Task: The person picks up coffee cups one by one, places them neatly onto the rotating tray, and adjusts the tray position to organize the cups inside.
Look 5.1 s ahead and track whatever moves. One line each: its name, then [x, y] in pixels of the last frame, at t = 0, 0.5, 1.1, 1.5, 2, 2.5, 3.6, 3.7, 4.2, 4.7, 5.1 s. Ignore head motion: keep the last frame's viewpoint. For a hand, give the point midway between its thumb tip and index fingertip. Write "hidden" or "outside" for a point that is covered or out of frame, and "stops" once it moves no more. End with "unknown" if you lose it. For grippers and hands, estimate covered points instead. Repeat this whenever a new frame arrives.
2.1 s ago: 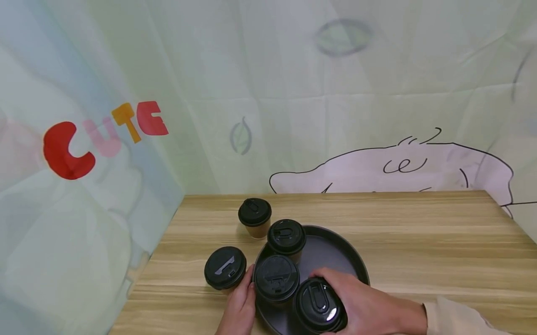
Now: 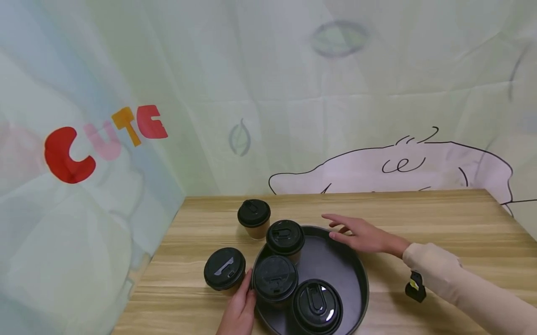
brown paper cup with black lid: [317, 307] [317, 307] [309, 307] [303, 307] [294, 304] [286, 299] [276, 288] stops
brown paper cup with black lid: [285, 241] [285, 241] [290, 239] [296, 237] [304, 236] [311, 236] [325, 240] stops
brown paper cup with black lid: [275, 281] [275, 281] [274, 274] [274, 269] [276, 261] [278, 255] [287, 246] stops
right hand: [316, 225] [309, 226] [316, 230] [323, 234] [332, 241] [338, 251] [347, 274] [346, 272] [354, 229] [329, 200] [298, 194]

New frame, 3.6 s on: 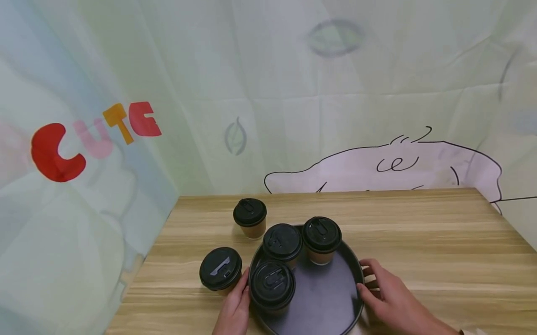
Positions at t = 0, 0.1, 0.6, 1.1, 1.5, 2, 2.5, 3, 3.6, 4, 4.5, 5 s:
right hand: [343, 273] [342, 271] [350, 228] [326, 199] [294, 193] [265, 196] [245, 193] [242, 205] [236, 210] [236, 211] [239, 220] [241, 206]

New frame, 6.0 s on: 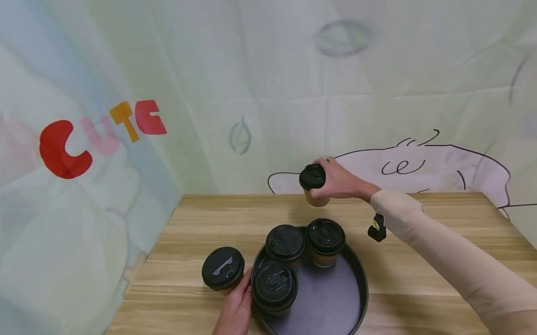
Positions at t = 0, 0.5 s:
brown paper cup with black lid: [315, 183] [348, 194]
right hand: [301, 179] [335, 189]

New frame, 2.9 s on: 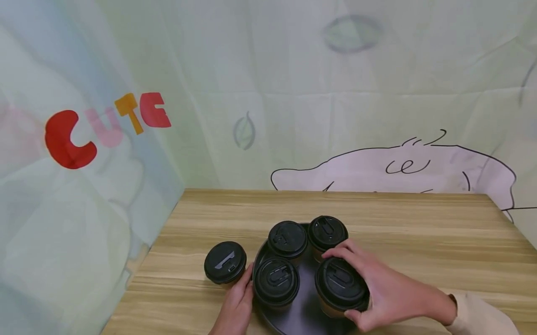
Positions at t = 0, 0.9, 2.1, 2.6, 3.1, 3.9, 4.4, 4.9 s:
brown paper cup with black lid: [277, 285] [277, 285] [277, 285] [277, 285] [277, 285] [277, 285] [274, 280] [272, 272]
brown paper cup with black lid: [340, 287] [324, 297] [322, 300] [322, 300] [322, 300] [322, 300] [319, 301] [311, 301]
brown paper cup with black lid: [327, 237] [327, 237] [327, 237] [327, 237] [327, 237] [327, 237] [331, 241] [337, 246]
right hand: [323, 284] [305, 295] [334, 253] [347, 226] [328, 227] [324, 229] [327, 232] [334, 237]

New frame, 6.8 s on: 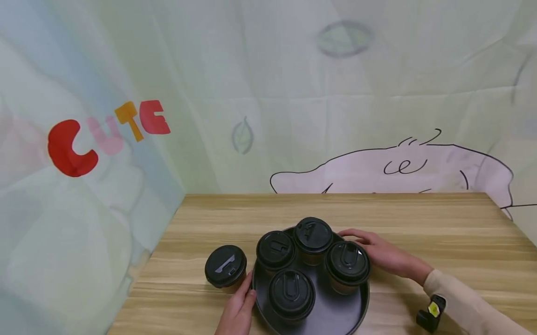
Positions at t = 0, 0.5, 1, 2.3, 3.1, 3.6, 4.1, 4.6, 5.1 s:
brown paper cup with black lid: [276, 253] [278, 250] [282, 246] [290, 241] stops
brown paper cup with black lid: [291, 296] [288, 293] [283, 289] [279, 279] stops
brown paper cup with black lid: [347, 266] [349, 271] [349, 278] [346, 290] stops
brown paper cup with black lid: [314, 240] [317, 241] [322, 242] [330, 247] stops
right hand: [330, 238] [335, 242] [342, 249] [350, 261] [346, 255] stops

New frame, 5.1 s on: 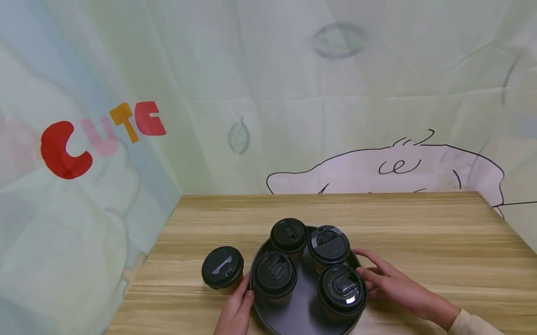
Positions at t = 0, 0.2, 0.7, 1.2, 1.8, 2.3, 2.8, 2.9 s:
right hand: [343, 256] [342, 255] [340, 251] [337, 248] [337, 248] [339, 241] [335, 207] [331, 201]

